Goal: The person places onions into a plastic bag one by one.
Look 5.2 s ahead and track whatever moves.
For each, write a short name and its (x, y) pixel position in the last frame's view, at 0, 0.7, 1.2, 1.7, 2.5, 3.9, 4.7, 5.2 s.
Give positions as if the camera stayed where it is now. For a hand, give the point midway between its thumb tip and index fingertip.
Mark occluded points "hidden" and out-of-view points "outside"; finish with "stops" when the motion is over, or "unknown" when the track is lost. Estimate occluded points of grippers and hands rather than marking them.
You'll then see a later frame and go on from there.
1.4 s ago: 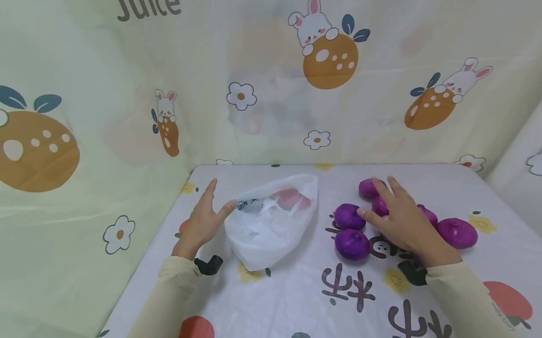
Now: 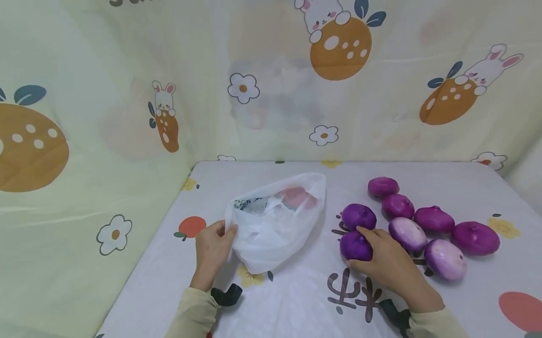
dark purple onion: (356, 246) (360, 241) (361, 235) (363, 230) (365, 230) (328, 193) (307, 207) (302, 216)
right hand: (359, 241) (359, 236) (361, 231) (365, 227) (368, 226) (330, 192) (308, 205) (302, 211)

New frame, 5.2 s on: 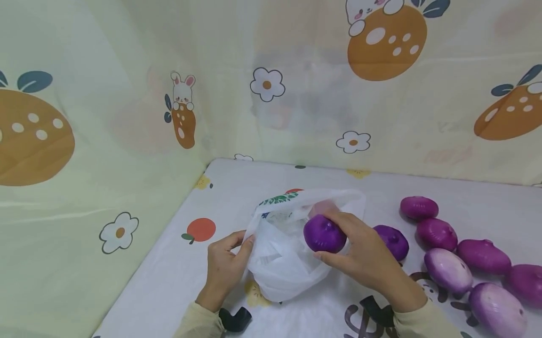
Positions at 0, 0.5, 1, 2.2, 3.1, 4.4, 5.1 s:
dark purple onion: (324, 235) (320, 242) (313, 251) (316, 254) stops
dark purple onion: (392, 242) (392, 242) (392, 242) (392, 242) (392, 242) (380, 243) (382, 243)
right hand: (326, 230) (322, 239) (317, 248) (319, 243) (410, 236) (381, 237) (383, 238)

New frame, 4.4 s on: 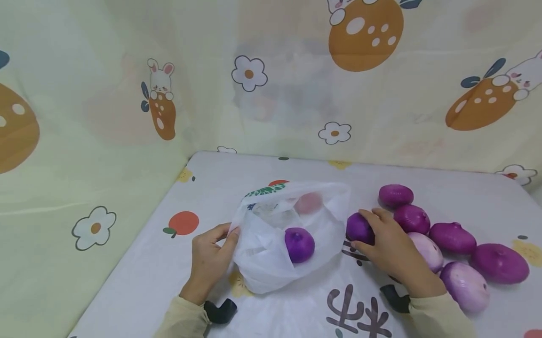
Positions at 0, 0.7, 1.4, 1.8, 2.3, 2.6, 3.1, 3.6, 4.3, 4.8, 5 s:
dark purple onion: (361, 229) (360, 229) (360, 226) (361, 222) (364, 219) (363, 216) (362, 213) (358, 211) (350, 208) (339, 208) (335, 208)
right hand: (362, 225) (364, 226) (364, 221) (365, 218) (367, 216) (367, 214) (364, 211) (361, 207) (353, 204) (341, 205) (337, 205)

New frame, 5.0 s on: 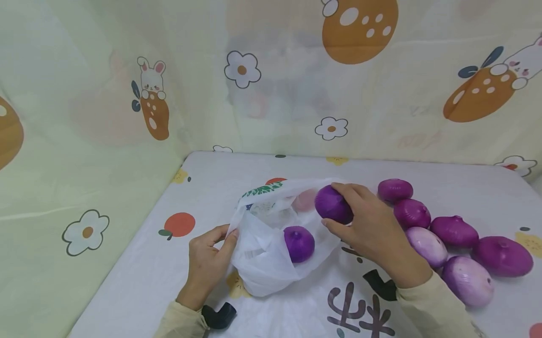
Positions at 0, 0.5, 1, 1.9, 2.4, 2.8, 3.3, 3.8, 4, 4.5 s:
dark purple onion: (334, 205) (323, 204) (318, 207) (312, 213) (311, 215) (311, 216) (316, 218) (317, 222) stops
right hand: (336, 202) (326, 202) (322, 205) (315, 210) (314, 213) (316, 213) (320, 215) (322, 219) stops

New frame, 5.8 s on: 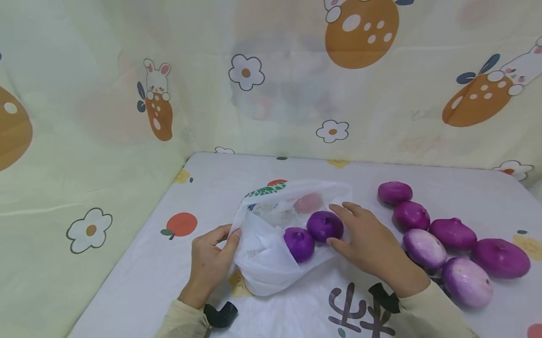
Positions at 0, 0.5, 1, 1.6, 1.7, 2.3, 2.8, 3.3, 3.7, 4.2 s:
pale purple and white onion: (424, 249) (423, 246) (422, 244) (421, 242) (421, 243) (418, 242) (415, 243) (413, 240) (411, 240) (409, 235)
right hand: (338, 222) (385, 226) (413, 234) (420, 238) (419, 238) (414, 238) (411, 240) (411, 238) (408, 238) (407, 235)

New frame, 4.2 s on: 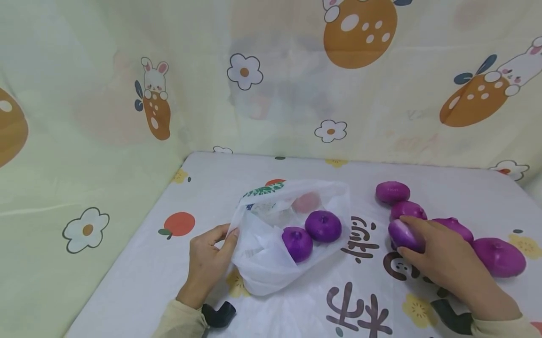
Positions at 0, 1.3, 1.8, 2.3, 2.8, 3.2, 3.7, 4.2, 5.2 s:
pale purple and white onion: (406, 235) (397, 229) (394, 228) (388, 224) (382, 219) (376, 216) (367, 214) (357, 211) (328, 205)
right hand: (404, 234) (396, 227) (394, 226) (388, 221) (382, 218) (377, 215) (369, 212) (357, 208) (330, 202)

